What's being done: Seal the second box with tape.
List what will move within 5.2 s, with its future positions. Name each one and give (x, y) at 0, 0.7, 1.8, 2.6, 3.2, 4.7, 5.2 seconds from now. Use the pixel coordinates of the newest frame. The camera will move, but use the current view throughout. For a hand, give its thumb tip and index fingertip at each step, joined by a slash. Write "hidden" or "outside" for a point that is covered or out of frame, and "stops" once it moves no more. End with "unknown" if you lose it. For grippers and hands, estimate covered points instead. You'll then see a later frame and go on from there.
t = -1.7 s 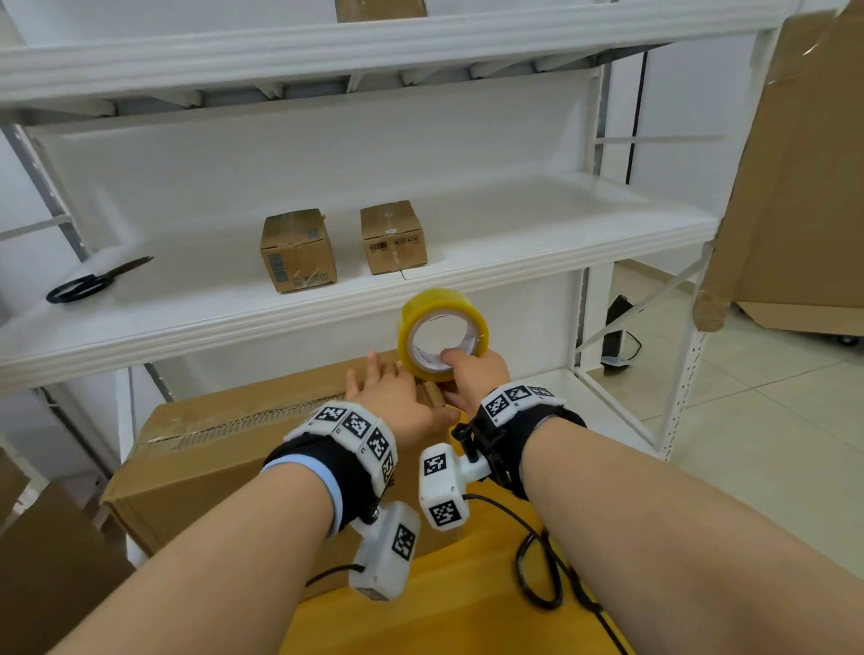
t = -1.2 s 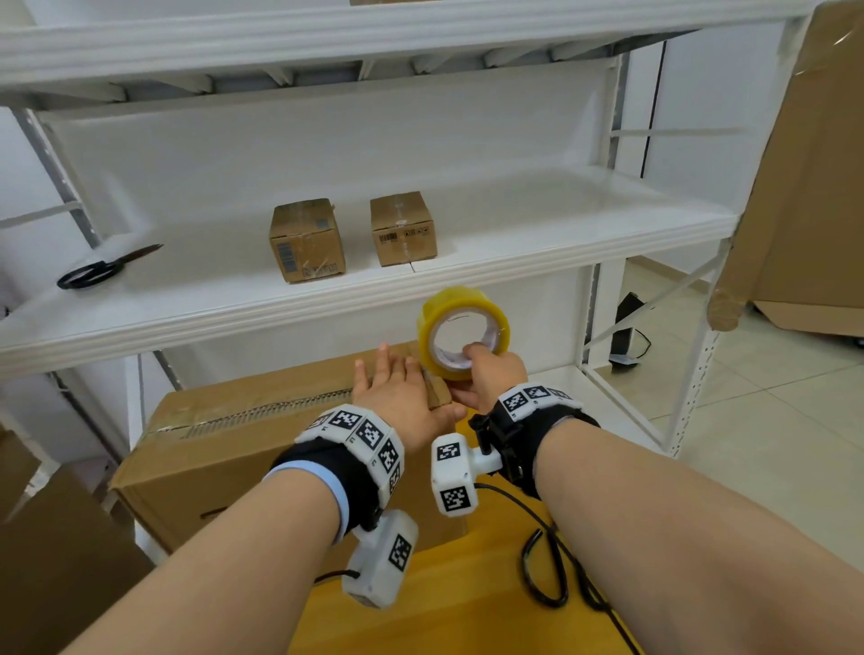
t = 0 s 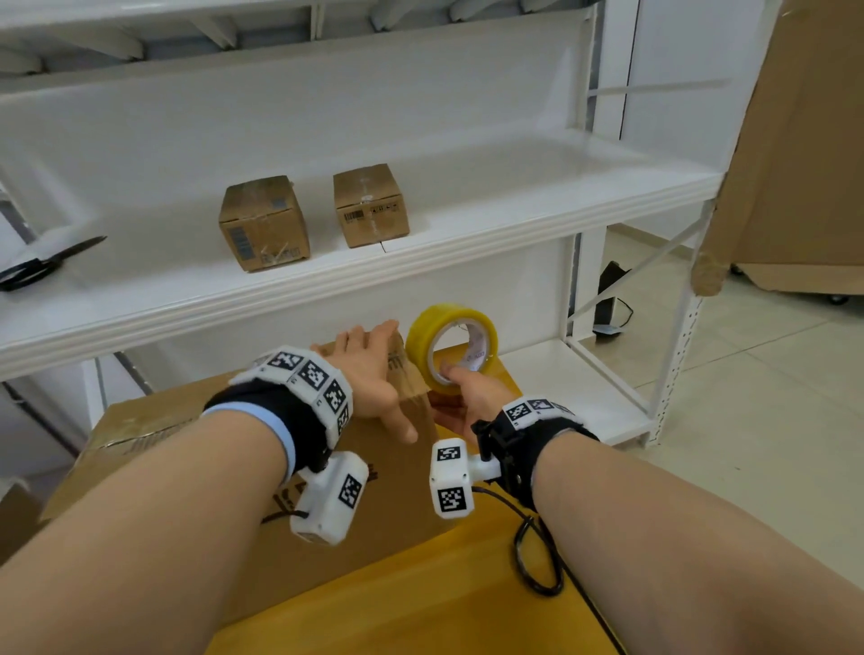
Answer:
yellow tape roll: (452, 347) (431, 256) (99, 347) (152, 324) (207, 314) (175, 329) (172, 332)
large cardboard box with printed characters: (277, 486) (342, 460) (274, 473) (306, 459) (318, 450) (337, 449) (337, 449)
left hand: (415, 435)/(390, 325) (405, 358)/(348, 221) (120, 442)/(138, 402) (129, 435)/(141, 386) (134, 425)/(115, 352) (125, 412)/(129, 441) (136, 420)/(161, 434)
right hand: (436, 366)/(436, 380) (416, 284)/(414, 302) (104, 337)/(140, 355) (176, 319)/(190, 334) (224, 299)/(239, 312) (182, 319)/(225, 328) (181, 326)/(226, 321)

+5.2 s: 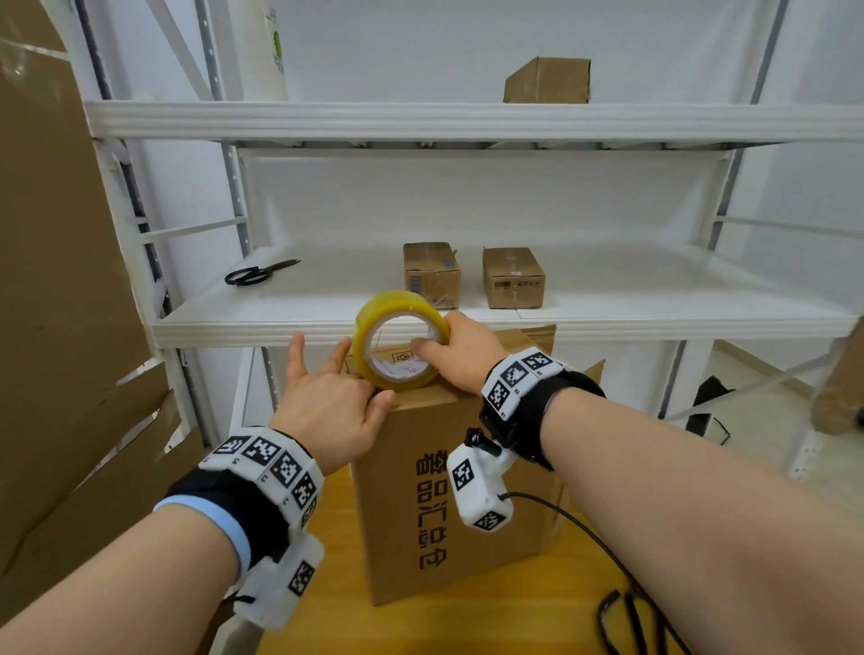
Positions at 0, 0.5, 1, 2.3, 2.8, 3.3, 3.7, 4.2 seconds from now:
yellow tape roll: (401, 340) (436, 335) (431, 337) (451, 335) (464, 335) (487, 335) stops
left hand: (392, 391)/(370, 409) (394, 384)/(373, 383) (427, 403)/(388, 382) (445, 399)/(411, 384) (470, 408)/(431, 371) (466, 402)/(428, 406) (461, 404)/(426, 396) (480, 397)/(448, 373)
right hand: (411, 338)/(433, 342) (455, 327)/(466, 325) (439, 340)/(458, 341) (469, 326)/(483, 340) (473, 324)/(493, 334) (502, 315)/(512, 338) (484, 343)/(513, 359) (489, 336)/(520, 362)

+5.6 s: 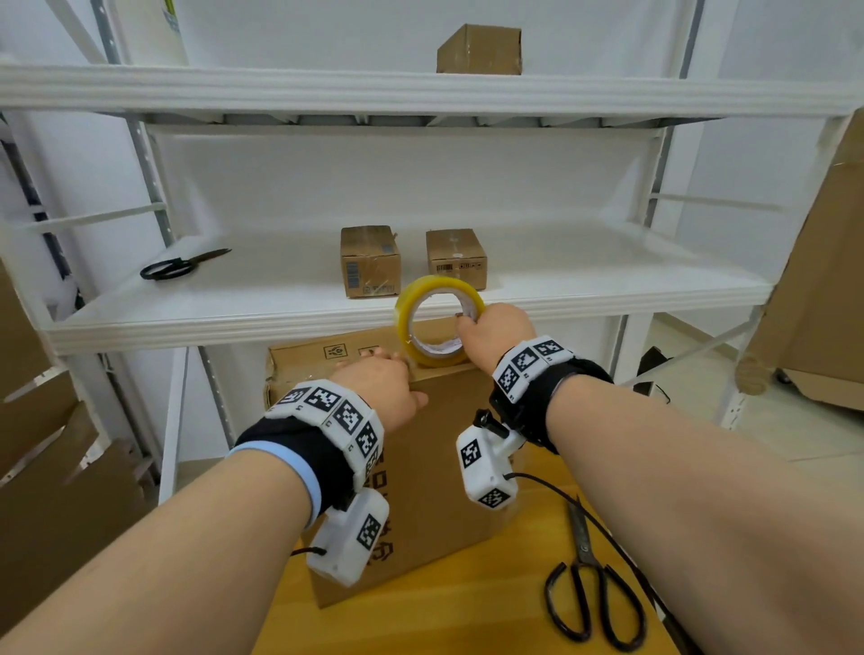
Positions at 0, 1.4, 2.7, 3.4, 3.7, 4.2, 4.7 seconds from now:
yellow tape roll: (440, 321) (436, 314) (436, 314) (439, 311) (454, 309) (448, 306) (412, 285)
large black-handled scissors: (589, 567) (578, 600) (520, 280) (468, 256) (478, 254) (493, 248) (535, 327)
left hand: (423, 395)/(402, 366) (410, 333)/(399, 321) (419, 327)/(401, 318) (384, 353)/(383, 295) (398, 355)/(391, 296) (438, 317)/(420, 299) (407, 293)/(374, 291)
right hand: (468, 316)/(482, 346) (571, 502)/(570, 505) (485, 277)/(518, 269) (478, 296)/(478, 265) (490, 293)/(490, 262) (460, 285)/(497, 259) (474, 321)/(525, 342)

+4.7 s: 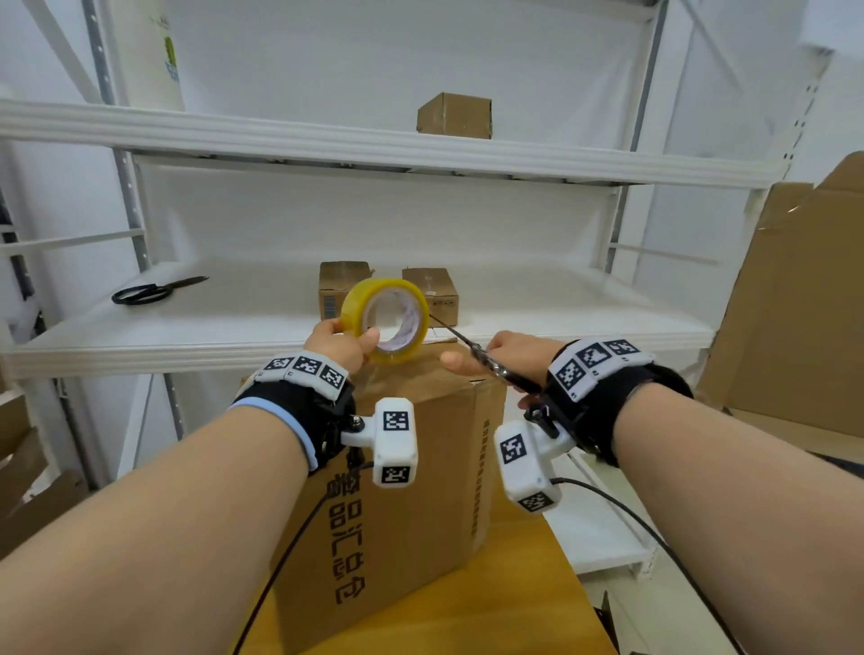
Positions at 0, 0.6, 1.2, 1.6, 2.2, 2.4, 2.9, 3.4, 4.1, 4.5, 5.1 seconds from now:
yellow tape roll: (386, 320) (410, 324) (415, 329) (415, 330) (410, 320) (406, 317) (449, 302) (569, 381) (537, 354) (426, 284) (407, 292)
large black-handled scissors: (491, 365) (489, 394) (454, 406) (459, 407) (476, 390) (493, 381) (567, 381) (553, 470) (536, 582) stops
left hand: (382, 328)/(350, 324) (398, 335)/(371, 325) (402, 345)/(381, 334) (403, 342)/(383, 336) (403, 334)/(383, 332) (400, 332)/(380, 330) (434, 328)/(424, 320) (548, 400)/(548, 408) (516, 369)/(525, 382) (422, 294)/(435, 312) (373, 295)/(397, 343)
right hand: (442, 357)/(488, 377) (454, 414)/(472, 394) (417, 413)/(470, 427) (429, 401)/(475, 400) (451, 406)/(496, 403) (463, 392)/(507, 398) (538, 397)/(550, 389) (529, 555)/(536, 538) (560, 422)/(549, 418) (482, 297)/(478, 270) (447, 268)/(445, 270)

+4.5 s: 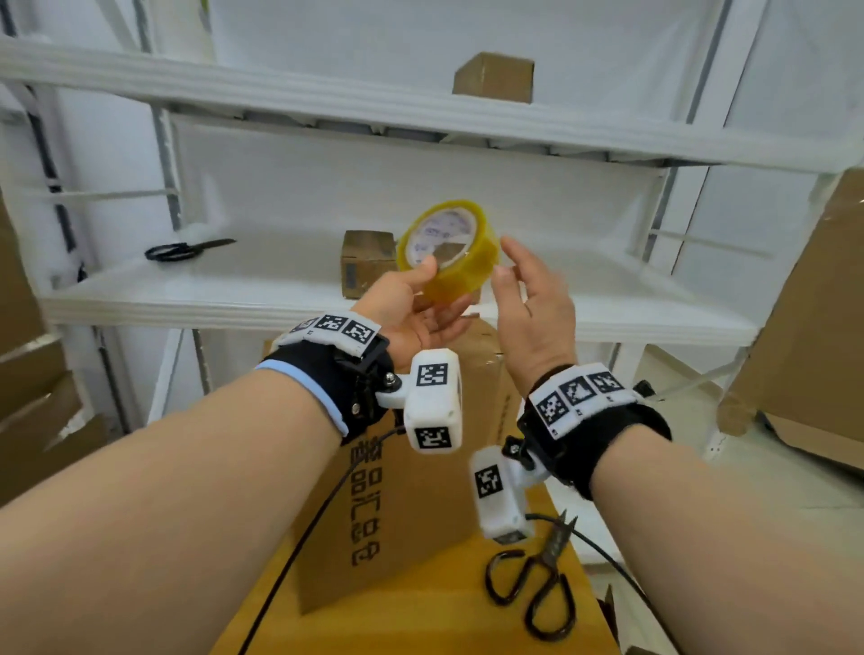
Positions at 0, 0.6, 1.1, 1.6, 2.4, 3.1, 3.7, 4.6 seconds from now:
yellow tape roll: (447, 251) (426, 258) (446, 300) (470, 297) (404, 301) (466, 231) (434, 277) (286, 265)
large cardboard box with printed characters: (398, 466) (398, 466) (398, 466) (398, 466) (370, 462) (322, 393) (331, 465) (331, 465)
left hand: (441, 260)/(455, 282) (390, 257)/(413, 311) (417, 395)/(404, 364) (447, 394)/(449, 349) (338, 451)/(274, 349) (353, 360)/(405, 236) (387, 294)/(382, 270) (256, 234)/(262, 235)
right hand: (505, 268)/(503, 239) (470, 235)/(468, 237) (490, 257)/(484, 262) (514, 260)/(510, 260) (455, 258)/(446, 262) (518, 171)/(514, 178) (436, 212)/(437, 222) (270, 317)/(308, 287)

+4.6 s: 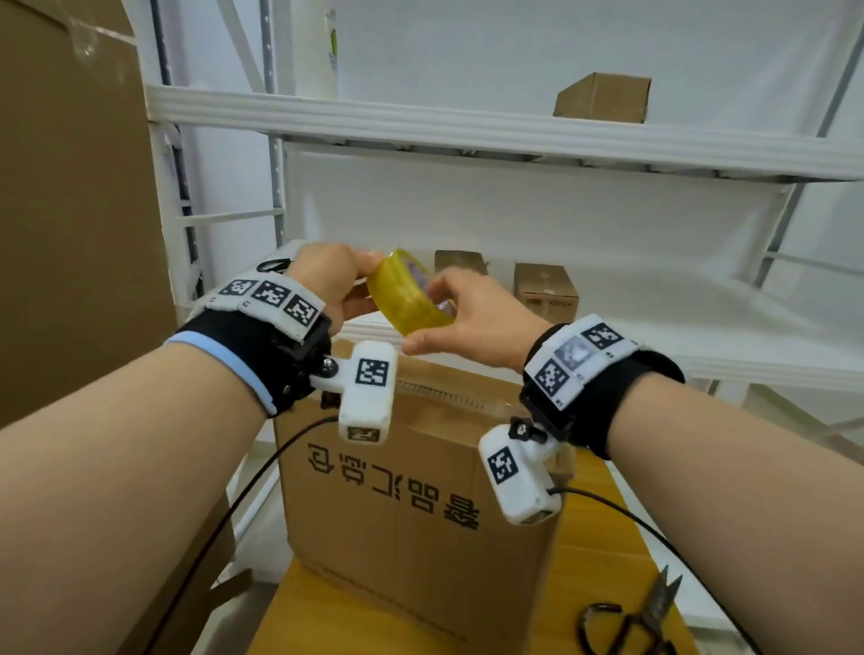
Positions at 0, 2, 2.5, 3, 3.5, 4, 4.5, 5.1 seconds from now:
yellow tape roll: (409, 293) (443, 361) (444, 360) (444, 359) (449, 355) (446, 358) (486, 363) (498, 367)
left hand: (382, 262)/(388, 263) (298, 344)/(275, 365) (294, 336)/(300, 351) (338, 352)/(326, 366) (361, 347)/(358, 336) (372, 365)/(359, 355) (384, 372)/(354, 350) (424, 376)/(414, 375)
right hand: (396, 344)/(426, 314) (411, 344)/(399, 327) (412, 346)/(402, 331) (420, 355)/(407, 309) (435, 348)/(444, 315) (430, 347)/(441, 328) (483, 375)/(483, 334) (496, 378)/(501, 348)

